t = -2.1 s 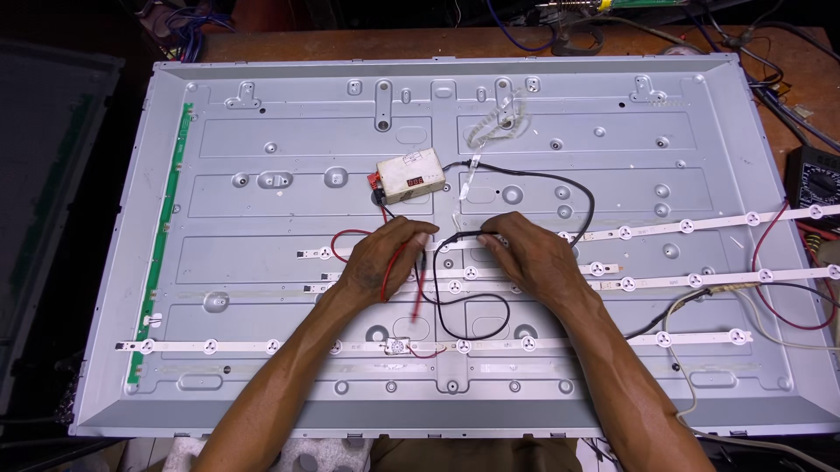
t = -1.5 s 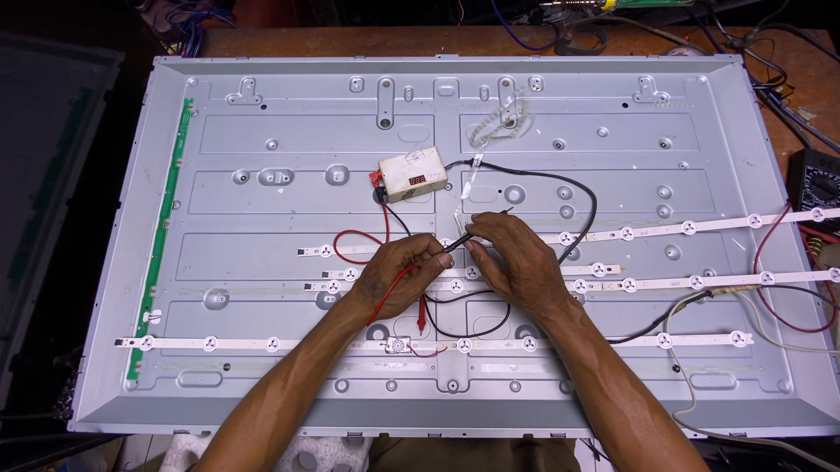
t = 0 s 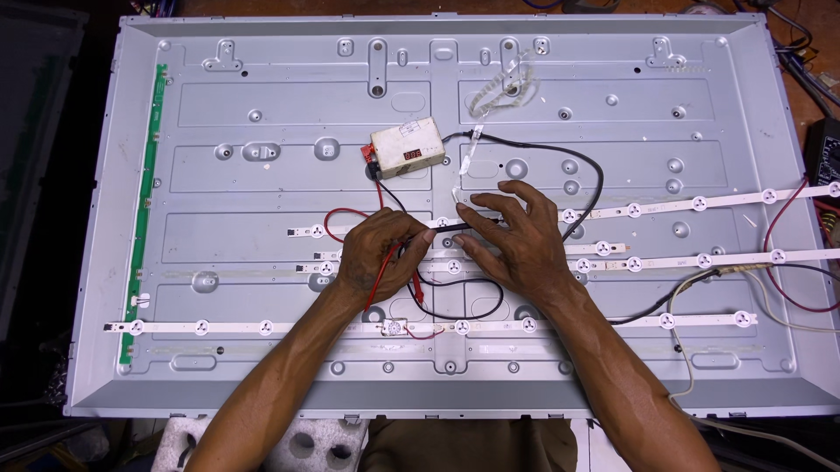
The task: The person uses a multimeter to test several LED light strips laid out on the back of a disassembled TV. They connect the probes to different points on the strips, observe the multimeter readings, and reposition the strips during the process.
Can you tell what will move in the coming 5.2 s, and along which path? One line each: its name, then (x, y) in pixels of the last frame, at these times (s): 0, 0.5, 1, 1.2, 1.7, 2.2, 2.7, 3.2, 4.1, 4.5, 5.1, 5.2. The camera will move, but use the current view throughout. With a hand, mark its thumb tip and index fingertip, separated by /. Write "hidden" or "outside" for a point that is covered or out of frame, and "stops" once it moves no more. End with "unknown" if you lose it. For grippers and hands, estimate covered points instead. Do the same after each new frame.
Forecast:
red test probe with lead: (416, 282) (371, 256) (305, 238) (284, 226) (312, 285) (328, 255) (333, 239) (328, 212) (357, 216) (411, 217) (401, 225) (401, 224)
black test probe with lead: (462, 227) (527, 213) (440, 267) (386, 281) (389, 269) (506, 254) (505, 246) (554, 203) (616, 209) (575, 223) stops
short LED strip with orange back: (470, 253) (470, 253) (470, 253) (470, 253) (470, 253) (471, 253) (498, 249) (537, 205) (600, 201) (559, 222) (551, 215) (553, 215)
left hand: (433, 230)/(431, 240) (384, 224)/(403, 205) (299, 216)/(297, 223) (280, 219)/(263, 220) (317, 281)/(317, 296) (328, 253)/(343, 263) (343, 242)/(354, 235) (334, 216)/(350, 201) (378, 230)/(377, 210) (423, 235)/(430, 214) (423, 236)/(425, 223) (424, 236)/(426, 223)
right hand: (460, 234)/(456, 212) (515, 208)/(504, 200) (420, 264)/(408, 251) (373, 286)/(356, 275) (392, 268)/(369, 262) (495, 258)/(483, 244) (491, 261)/(486, 245) (539, 216)/(532, 200) (578, 215)/(596, 205) (544, 242)/(551, 227) (544, 231)/(548, 218) (544, 230)/(548, 218)

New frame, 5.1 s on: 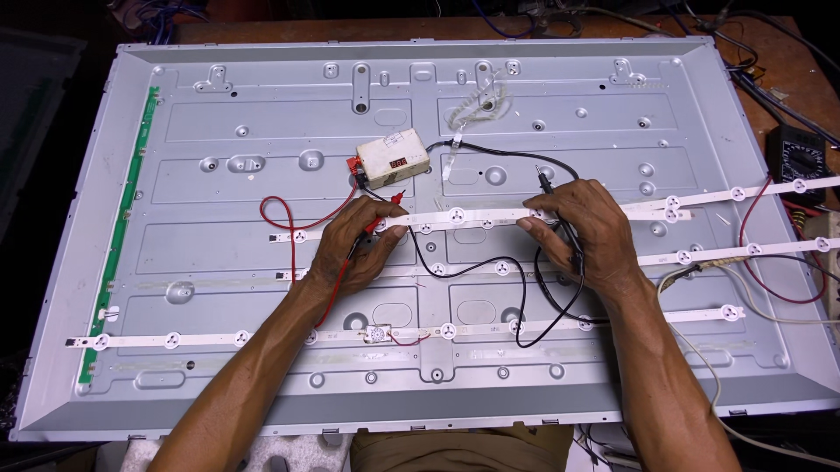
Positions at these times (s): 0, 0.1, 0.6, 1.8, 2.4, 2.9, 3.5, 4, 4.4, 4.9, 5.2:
red test probe with lead: (381, 216) (381, 215) (379, 223) (354, 233) (371, 202) (371, 205) (376, 210) (378, 212) (379, 209) (384, 218) (389, 218)
black test probe with lead: (554, 203) (553, 203) (547, 218) (533, 218) (559, 202) (554, 194) (525, 219) (528, 212) (526, 209) (445, 215) (452, 228)
short LED strip with orange back: (532, 215) (533, 215) (548, 228) (541, 228) (544, 217) (547, 212) (565, 235) (540, 230) (549, 228) (558, 191) (561, 229)
left hand: (403, 228)/(405, 214) (404, 226)/(406, 215) (399, 229)/(395, 234) (389, 234)/(386, 245) (402, 229)/(399, 222) (402, 234)/(400, 223) (405, 236)/(401, 227) (405, 243)/(401, 233) (408, 242)/(402, 230) (412, 240)/(407, 234) (423, 251)/(411, 235)
right hand: (522, 218)/(525, 204) (522, 216)/(526, 204) (525, 220)/(522, 218) (524, 229)/(513, 223) (532, 216)/(533, 212) (519, 218)/(527, 202) (494, 232)/(503, 226) (494, 233)/(502, 218) (492, 237)/(501, 216) (422, 237)/(425, 210) (443, 240)/(438, 232)

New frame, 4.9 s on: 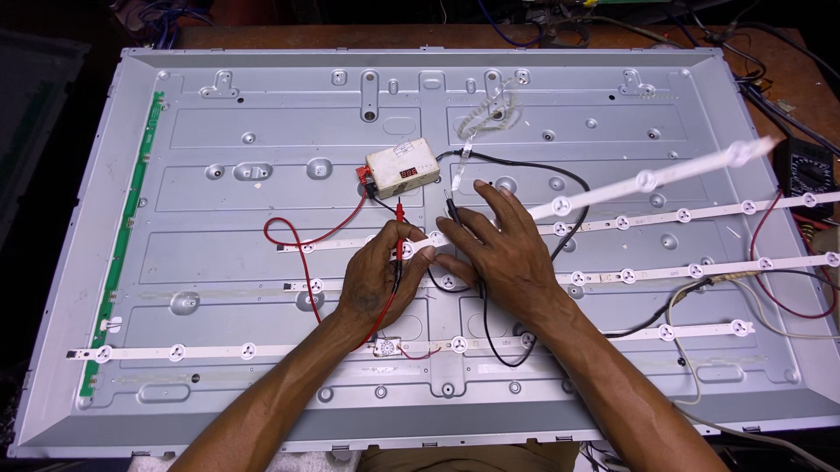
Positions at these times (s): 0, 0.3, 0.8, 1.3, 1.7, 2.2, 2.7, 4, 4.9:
red test probe with lead: (399, 229) (404, 230) (398, 241) (355, 218) (294, 211) (333, 214) (372, 216) (389, 229) (377, 224)
black test probe with lead: (461, 227) (467, 240) (468, 240) (487, 226) (432, 230) (448, 183) (485, 234) (495, 249) (542, 240)
short LED strip with orange back: (571, 202) (570, 240) (567, 256) (508, 279) (449, 283) (484, 265) (533, 243) (551, 261) (520, 253)
left hand: (427, 252)/(422, 246) (438, 264)/(427, 247) (422, 252)/(414, 255) (392, 245)/(367, 239) (325, 217)/(304, 241) (359, 231)/(342, 239) (399, 248)/(389, 235) (414, 246)/(408, 245) (402, 250)/(395, 238)
right hand: (436, 248)/(440, 221) (457, 251)/(452, 244) (461, 249)/(455, 249) (454, 241)/(455, 211) (408, 258)/(415, 226) (438, 189)/(435, 181) (458, 251)/(460, 232) (473, 250)/(477, 248) (521, 261)/(523, 240)

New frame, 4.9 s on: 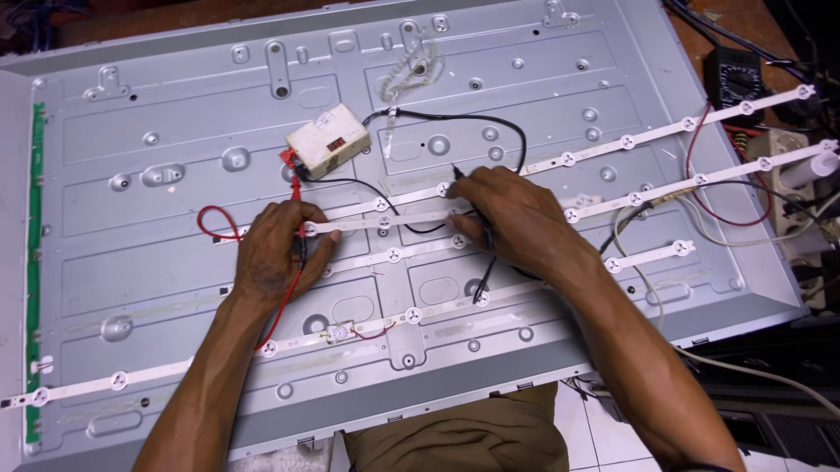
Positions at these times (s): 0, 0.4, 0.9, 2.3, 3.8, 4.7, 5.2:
red test probe with lead: (298, 210) (315, 210) (309, 207) (333, 231) (332, 222) (307, 227) (270, 228)
black test probe with lead: (471, 197) (470, 238) (467, 233) (459, 230) (378, 239) (470, 222) (523, 174)
short LED strip with orange back: (453, 214) (470, 215) (465, 214) (489, 187) (475, 184) (457, 195) (469, 149)
white LED strip with black end connector: (394, 254) (394, 254) (394, 254) (392, 251) (281, 287) (224, 278) (189, 272)
white LED strip section: (676, 187) (676, 187) (676, 187) (677, 181) (592, 183) (585, 208) (555, 211)
left hand: (332, 232)/(321, 221) (343, 238)/(338, 222) (342, 233)/(334, 215) (361, 247)/(348, 246) (349, 248)/(349, 238) (333, 243)/(313, 255) (291, 240)/(273, 252)
right hand: (454, 222)/(453, 199) (471, 254)/(462, 242) (463, 246)/(460, 238) (455, 248)/(439, 233) (379, 262)/(374, 256) (449, 240)/(445, 225) (497, 209)/(502, 167)

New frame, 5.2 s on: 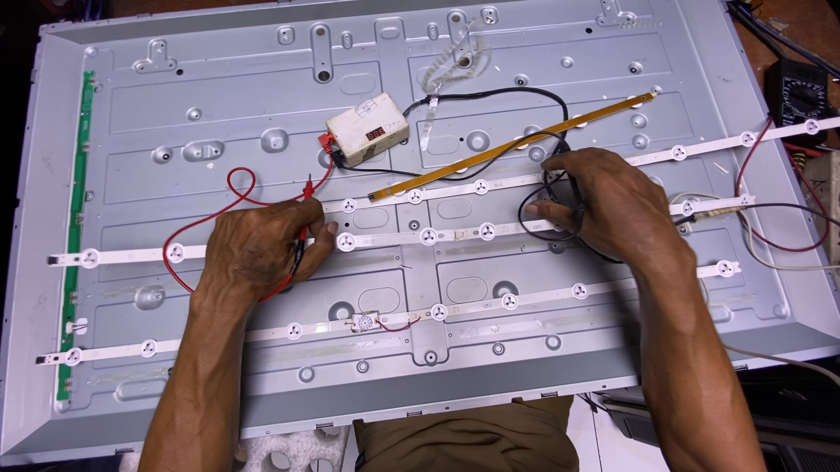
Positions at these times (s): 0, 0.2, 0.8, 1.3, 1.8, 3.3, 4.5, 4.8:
red test probe with lead: (306, 212) (284, 202) (361, 201) (360, 191) (368, 207) (414, 256) (397, 259) (393, 247)
black test probe with lead: (567, 177) (571, 166) (471, 223) (498, 216) (472, 261) (460, 268) (472, 285) (474, 266)
white LED strip with black end connector: (223, 249) (201, 246) (264, 258) (217, 247) (240, 259) (259, 248) stops
white LED strip section: (597, 219) (586, 215) (600, 212) (614, 204) (623, 214) stops
long LED strip with red jumper wire: (402, 317) (402, 317) (402, 317) (402, 317) (402, 317) (417, 287) (432, 290) (430, 286)
left hand: (325, 226)/(307, 237) (298, 218)/(286, 229) (389, 232)/(376, 218) (385, 226)/(377, 214) (387, 235)/(384, 228) (414, 292)/(412, 284) (406, 295)/(395, 287) (404, 286)/(401, 270)
right hand: (537, 211)/(545, 168) (559, 219)/(544, 158) (443, 237)/(436, 222) (464, 226)/(460, 214) (440, 276)/(441, 253) (444, 291)/(442, 273) (447, 301)/(453, 291) (451, 280)/(451, 268)

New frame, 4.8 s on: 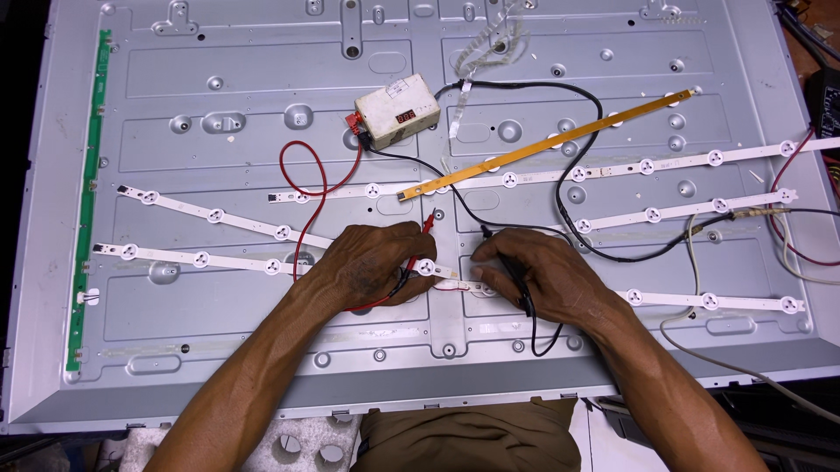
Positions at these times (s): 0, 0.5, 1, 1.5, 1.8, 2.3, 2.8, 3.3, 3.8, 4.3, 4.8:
red test probe with lead: (421, 237) (426, 231) (441, 244) (435, 227) (432, 224) (458, 206) (533, 184) (526, 187) (504, 180) (472, 199) (463, 197)
black test probe with lead: (505, 262) (477, 210) (505, 160) (443, 195) (410, 183) (589, 185) (576, 194) (571, 207) (566, 191) (576, 207) (544, 212)
short LED strip with orange back: (546, 144) (546, 144) (551, 126) (553, 134) stops
long white LED strip: (610, 170) (610, 170) (610, 170) (610, 170) (610, 170) (589, 185) (613, 208) (658, 211) (635, 206) (614, 225) (550, 223)
left hand: (431, 278)/(427, 261) (446, 265)/(432, 251) (459, 280)/(443, 268) (450, 270)/(437, 256) (451, 266)/(440, 252) (461, 234)/(460, 224) (533, 216)/(537, 200) (528, 220)/(530, 205) (507, 219)/(526, 184) (490, 240)/(487, 216) (484, 233)/(481, 207)
right hand: (480, 275)/(480, 263) (477, 231)/(456, 205) (513, 174)/(493, 158) (436, 201)/(430, 194) (405, 200)/(397, 190) (586, 208)/(575, 178) (560, 209)/(565, 201) (556, 213)/(545, 203) (553, 193)/(536, 181) (552, 219)/(542, 208) (521, 225)/(510, 210)

